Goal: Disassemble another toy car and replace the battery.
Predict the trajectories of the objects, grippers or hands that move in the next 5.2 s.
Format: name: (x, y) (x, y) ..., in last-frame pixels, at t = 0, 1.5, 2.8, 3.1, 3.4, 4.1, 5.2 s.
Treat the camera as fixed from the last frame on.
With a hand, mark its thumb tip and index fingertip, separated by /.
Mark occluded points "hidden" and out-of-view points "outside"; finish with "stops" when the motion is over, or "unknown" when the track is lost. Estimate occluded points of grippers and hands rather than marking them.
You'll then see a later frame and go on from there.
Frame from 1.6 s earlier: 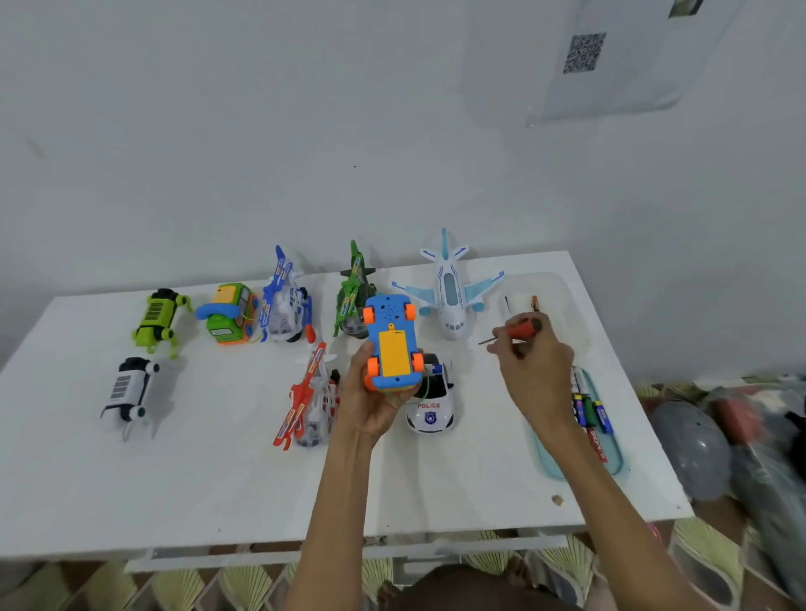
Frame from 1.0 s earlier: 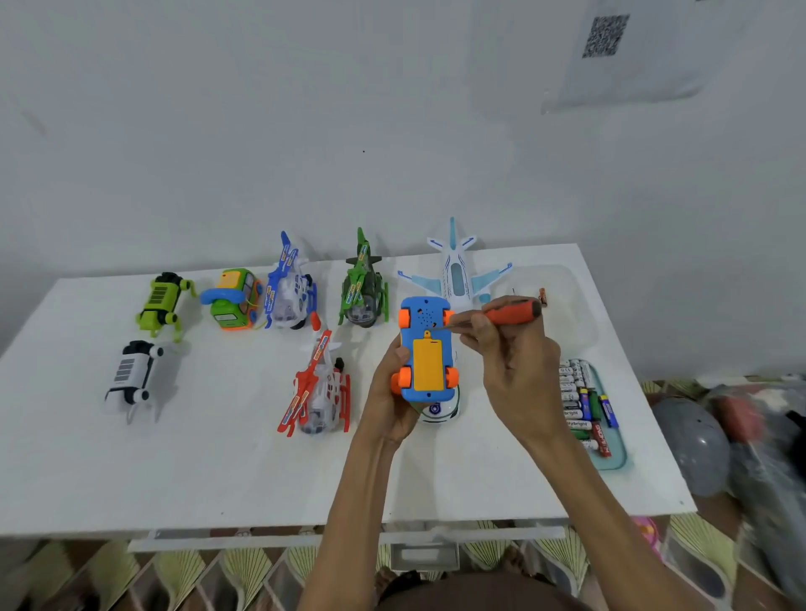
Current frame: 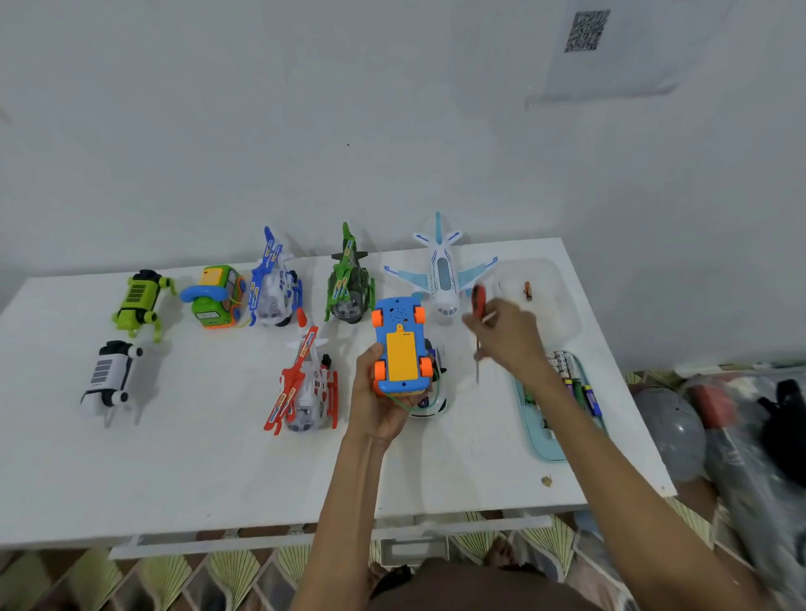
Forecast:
yellow battery cover: (402, 355) (471, 365) (462, 395) stops
red-handled screwdriver: (479, 319) (487, 388) (495, 356) (481, 325) (480, 293) (469, 308) (456, 338)
right hand: (466, 315)/(476, 324) (467, 345)/(466, 341) (491, 365)/(503, 363) (479, 334)/(487, 335) (475, 302)/(473, 293) (460, 310)/(466, 308) (441, 343)/(447, 337)

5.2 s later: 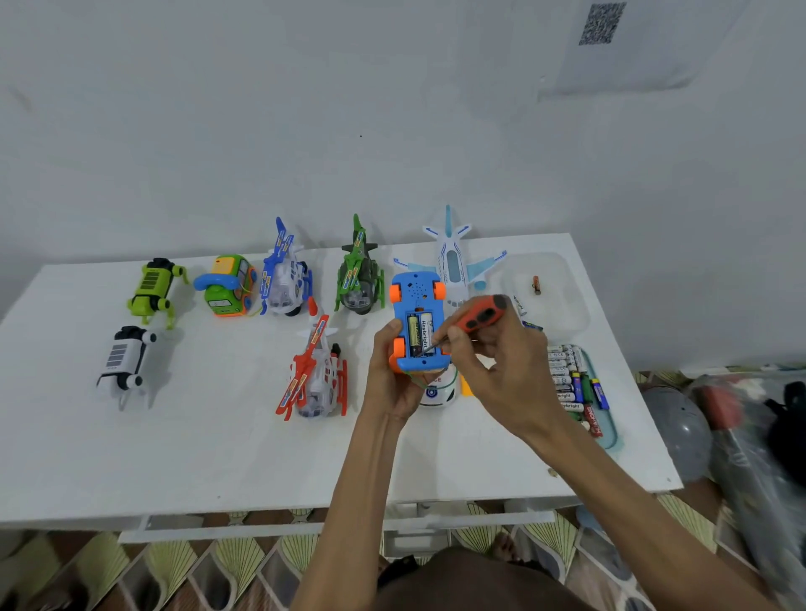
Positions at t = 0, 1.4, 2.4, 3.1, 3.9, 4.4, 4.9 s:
yellow and blue toy phone car: (419, 322) (423, 320) (434, 327) (444, 343) (427, 338) stops
red-handled screwdriver: (470, 321) (483, 369) hidden (495, 264) (501, 337) (486, 342) hidden
white AA battery: (427, 331) (429, 325) (442, 332) (450, 350) (433, 346) (431, 348) (437, 342)
black and gold AA battery: (414, 334) (417, 326) (428, 334) (437, 349) (421, 346) stops
left hand: (417, 324)/(435, 312) (416, 314)/(441, 310) (430, 322)/(451, 320) (442, 337)/(465, 337) (417, 333)/(438, 329) stops
right hand: (454, 328)/(460, 323) (463, 366)/(475, 345) (488, 309)/(496, 303) (486, 264)/(489, 272) (492, 338)/(506, 342) (490, 334)/(501, 344) (436, 335)/(438, 319)

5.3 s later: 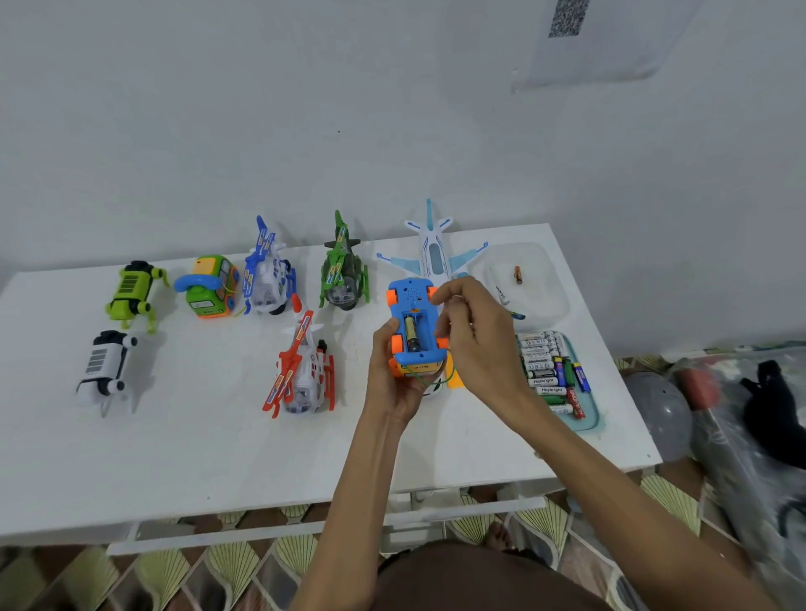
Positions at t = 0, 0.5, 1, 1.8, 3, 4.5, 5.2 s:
yellow and blue toy phone car: (416, 328) (414, 329) (438, 335) (480, 349) (469, 345) (471, 263) (483, 263)
white AA battery: hidden hidden hidden (541, 343) (528, 358) (534, 334) (534, 334)
black and gold AA battery: (411, 333) (411, 332) (440, 316) hidden hidden (539, 338) (539, 338)
white AA battery: hidden hidden hidden hidden hidden (506, 293) (523, 256)
left hand: (403, 322)/(428, 316) (402, 325)/(431, 319) (429, 328)/(448, 328) (475, 344)/(490, 343) (466, 340)/(483, 336) (470, 253)/(476, 262) (481, 253)/(490, 260)
right hand: (455, 300)/(438, 303) (401, 345)/(420, 340) (438, 289)/(440, 302) (527, 346)/(539, 343) (536, 365)/(528, 355) (495, 293)/(506, 294) (528, 250)/(528, 242)

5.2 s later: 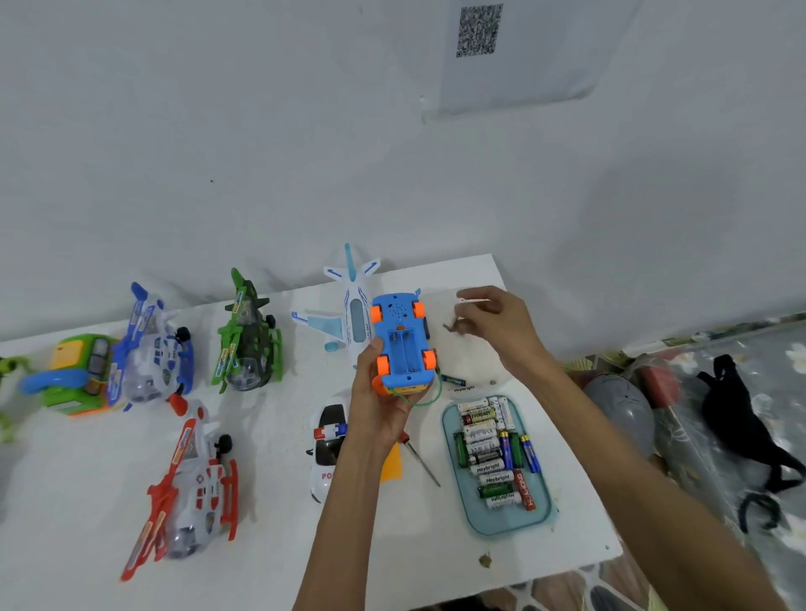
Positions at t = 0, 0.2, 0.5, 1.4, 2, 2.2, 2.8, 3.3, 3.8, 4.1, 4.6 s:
yellow and blue toy phone car: (402, 343) (403, 347) (399, 344) (396, 341) (386, 337) (385, 339) (389, 344) (390, 345) (370, 355) (373, 362) (304, 394)
white AA battery: (453, 320) (436, 316) (408, 356) (403, 347) (395, 346) (394, 347) (398, 352) (398, 354) (379, 352) (381, 365) (312, 405)
white AA battery: (467, 388) (467, 388) (467, 388) (467, 388) (467, 388) (467, 388) (448, 377) (421, 340) (352, 388) (353, 386) (278, 434)
left hand: (393, 340)/(414, 330) (391, 342)/(411, 335) (384, 346)/(400, 337) (392, 335)/(404, 326) (376, 339)/(397, 322) (375, 340)/(393, 322) (383, 346)/(404, 330) (370, 345)/(401, 334) (358, 354)/(381, 340) (354, 368)/(383, 340) (289, 409)/(335, 369)
right hand: (458, 313)/(459, 301) (438, 309)/(444, 295) (406, 345)/(407, 330) (444, 327)/(437, 325) (474, 366)/(475, 373) (464, 382)/(465, 383) (437, 372)/(449, 373) (431, 324)/(424, 306) (371, 398)/(368, 377) (357, 391)/(398, 362) (381, 436)/(381, 422)

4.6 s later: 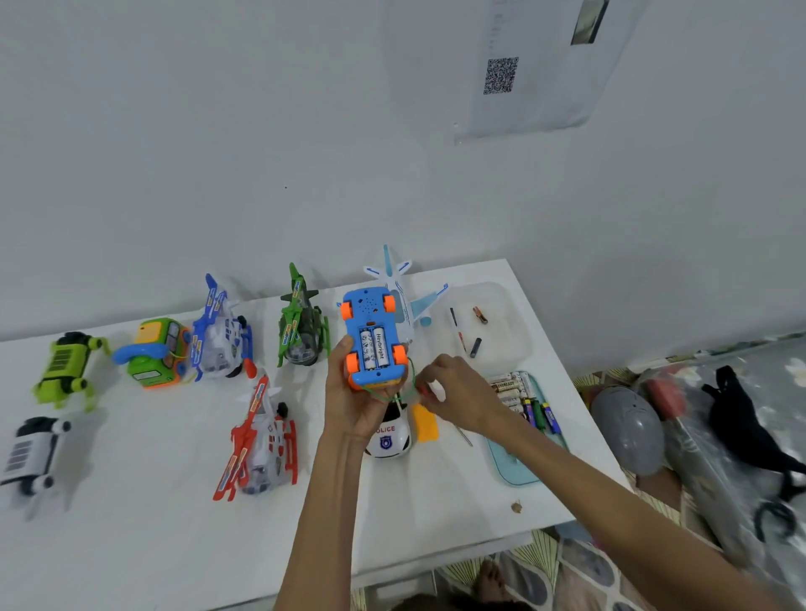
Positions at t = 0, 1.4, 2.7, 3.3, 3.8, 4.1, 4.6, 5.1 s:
yellow and blue toy phone car: (374, 338) (368, 364) (385, 351) (388, 357) (388, 355) (403, 346) (301, 351) (109, 412)
yellow battery cover: (426, 422) (421, 411) (388, 359) (391, 369) (389, 371) (408, 360) hidden hidden
white AA battery: (380, 346) (373, 375) hidden hidden hidden hidden hidden hidden
white AA battery: (368, 349) (360, 378) hidden hidden hidden hidden hidden hidden
left hand: (368, 341)/(394, 324) (357, 372)/(388, 354) (378, 354)/(400, 339) (382, 361)/(403, 348) (383, 360)/(400, 342) (390, 342)/(405, 338) (259, 345)/(294, 334) (64, 402)/(77, 385)
right hand: (422, 398)/(420, 388) (426, 401)/(431, 397) (403, 336)/(407, 333) (402, 346)/(402, 342) (388, 343)/(418, 334) (392, 335)/(424, 308) (301, 341)/(318, 328) (100, 387)/(136, 385)

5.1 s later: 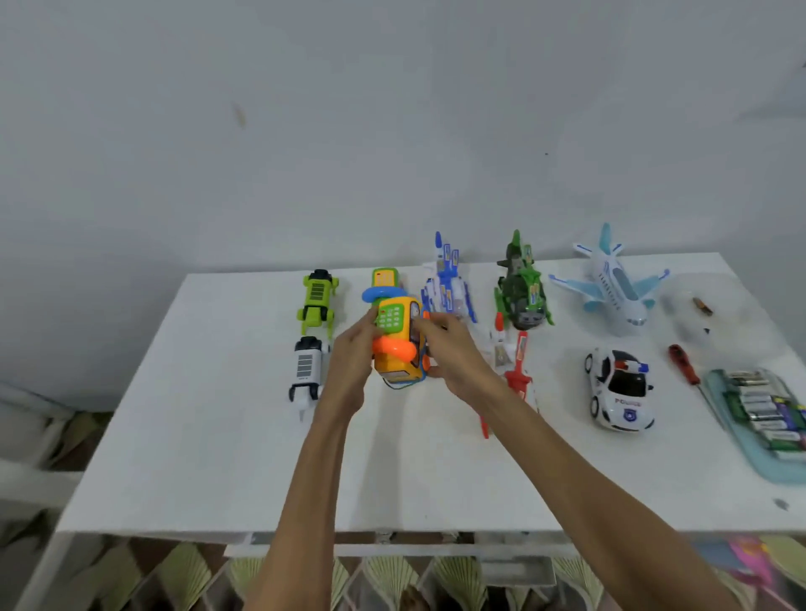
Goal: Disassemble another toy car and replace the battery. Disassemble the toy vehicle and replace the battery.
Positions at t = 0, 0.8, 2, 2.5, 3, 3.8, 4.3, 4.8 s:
yellow and blue toy phone car: (398, 339) (393, 380) stops
lime green robot dog toy: (319, 300) (319, 300) (366, 220) (603, 269) (677, 322) (661, 318) (628, 324) (608, 331)
lime green vented cover: (317, 292) (317, 292) (366, 213) (606, 262) (682, 319) (666, 313) (719, 288) (663, 381)
left hand: (382, 323)/(393, 310) (375, 348)/(356, 335) (349, 219)/(363, 222) (590, 263)/(609, 263) (673, 318)/(688, 318) (658, 311)/(674, 312) (637, 310)/(652, 312) (607, 318)/(638, 310)
right hand: (408, 315)/(414, 320) (390, 337)/(408, 336) (351, 222)/(379, 218) (620, 265)/(638, 271) (704, 324)/(727, 327) (684, 316)/(709, 328) (724, 293)/(731, 300) (663, 387)/(689, 378)

